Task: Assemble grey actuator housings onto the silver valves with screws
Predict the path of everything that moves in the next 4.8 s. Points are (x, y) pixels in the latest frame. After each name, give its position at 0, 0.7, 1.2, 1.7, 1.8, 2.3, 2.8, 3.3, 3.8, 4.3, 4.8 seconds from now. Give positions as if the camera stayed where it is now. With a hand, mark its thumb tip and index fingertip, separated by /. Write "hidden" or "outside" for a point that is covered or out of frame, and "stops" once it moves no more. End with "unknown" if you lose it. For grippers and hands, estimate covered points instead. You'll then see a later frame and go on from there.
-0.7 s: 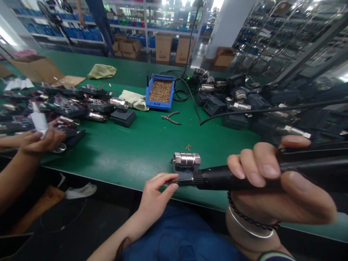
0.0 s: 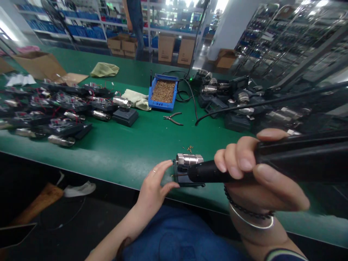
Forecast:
black electric screwdriver: (272, 161) (202, 113) (188, 113) (189, 114) (188, 113) (228, 106) (260, 137) outside outside (294, 133) (245, 122)
grey actuator housing with silver valve: (189, 168) (190, 170) (190, 171) (190, 169) (188, 169) (184, 169) (186, 167) (196, 162) (196, 162) (188, 166) (186, 168)
left hand: (176, 180)/(173, 165) (189, 182)/(172, 154) (190, 183)/(172, 153) (187, 181)/(170, 153) (186, 180)/(170, 152) (179, 180)/(171, 157) (175, 170)/(172, 157) (218, 183)/(215, 178) (212, 182)/(207, 185) (181, 174)/(175, 158) (183, 180)/(179, 158)
right hand: (266, 166)/(276, 136) (184, 121)/(187, 109) (174, 124)/(176, 117) (180, 123)/(176, 117) (180, 124)/(176, 118) (208, 117)/(205, 103) (233, 137)/(241, 128) outside outside (250, 136)/(260, 124) (217, 132)/(222, 127)

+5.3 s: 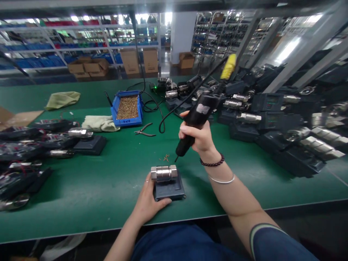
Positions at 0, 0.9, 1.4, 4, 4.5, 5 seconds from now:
black electric screwdriver: (197, 122) (265, 147) (246, 186) hidden (263, 169) (193, 128)
grey actuator housing with silver valve: (167, 182) (215, 130) stops
grey actuator housing with silver valve: (88, 142) (88, 142) (88, 142) (88, 142) (96, 149) (149, 190)
left hand: (167, 198)/(159, 174) (159, 187)/(160, 180) (168, 193)/(170, 190) (100, 164)/(91, 154) (103, 155)/(88, 149) (144, 202)/(139, 188)
right hand: (177, 130)/(177, 120) (256, 142)/(279, 111) (270, 192)/(273, 142) unknown

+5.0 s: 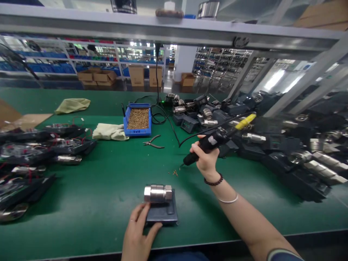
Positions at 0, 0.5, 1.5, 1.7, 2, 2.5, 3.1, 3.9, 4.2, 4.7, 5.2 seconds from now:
black electric screwdriver: (209, 144) (245, 148) (260, 189) (253, 186) (241, 182) (223, 157) (213, 143) (235, 166) (224, 164) (191, 145) (186, 146)
grey actuator housing with silver valve: (161, 204) (171, 202) (171, 202) (171, 202) (169, 201) (168, 201) (188, 204) (191, 207) (191, 207) (195, 204) (195, 204)
left hand: (154, 218)/(149, 202) (165, 216)/(167, 214) (183, 215)/(184, 216) (166, 215)/(158, 208) (168, 215)/(160, 187) (168, 214)/(162, 188) (185, 217)/(179, 190) (173, 190)/(173, 187) (171, 191)/(172, 189) (201, 226)/(176, 185) (200, 225)/(175, 184)
right hand: (192, 143)/(198, 137) (221, 150)/(225, 136) (266, 190)/(261, 164) (231, 198)/(228, 173) (207, 200)/(206, 177) unknown

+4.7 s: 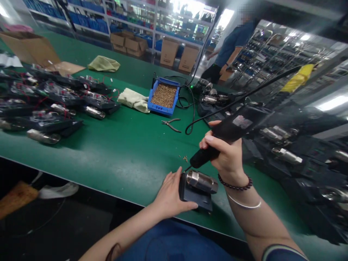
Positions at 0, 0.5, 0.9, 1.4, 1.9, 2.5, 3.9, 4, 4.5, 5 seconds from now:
black electric screwdriver: (228, 132) (221, 132) (223, 131) (221, 131) (220, 131) (252, 135) outside outside (291, 150) (281, 149)
grey actuator housing with silver valve: (198, 191) (198, 191) (199, 191) (200, 191) (199, 189) (198, 187) (198, 187) (198, 187) (184, 185) (186, 185)
left hand: (197, 210)/(183, 168) (197, 208)/(183, 167) (198, 210)/(183, 167) (198, 212)/(184, 168) (196, 209)/(183, 167) (180, 184)/(177, 168) (198, 190)/(192, 160) (190, 189)/(177, 154) (184, 198)/(178, 176) (185, 198)/(179, 176)
right hand: (204, 138)/(209, 125) (202, 140)/(204, 129) (212, 146)/(210, 135) (208, 149)/(204, 135) (212, 145)/(205, 125) (230, 136)/(237, 124) outside outside (264, 152)/(265, 140) (255, 150)/(257, 139)

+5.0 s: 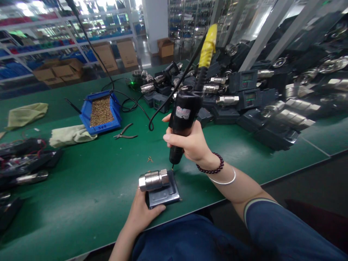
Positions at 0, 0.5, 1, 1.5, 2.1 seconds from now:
black electric screwdriver: (182, 122) (180, 123) (170, 130) (176, 119) (170, 126)
grey actuator housing with silver valve: (160, 188) (160, 188) (161, 188) (168, 184) (167, 185)
left hand: (162, 202)/(153, 183) (163, 202)/(152, 183) (163, 203)/(153, 181) (171, 202)/(158, 175) (139, 188)/(142, 182)
right hand: (162, 138)/(164, 124) (159, 141)/(161, 128) (150, 155)/(156, 144) (154, 130)/(157, 114) (150, 136)/(152, 115)

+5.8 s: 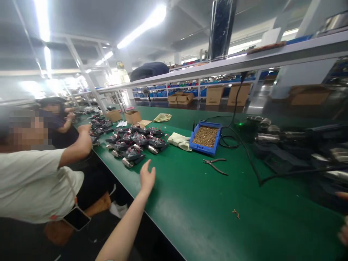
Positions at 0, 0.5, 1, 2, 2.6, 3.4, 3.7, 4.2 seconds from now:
open wired actuator housing with valve: (133, 157) hidden hidden (221, 226) (234, 224) (245, 224) (241, 220) (243, 223)

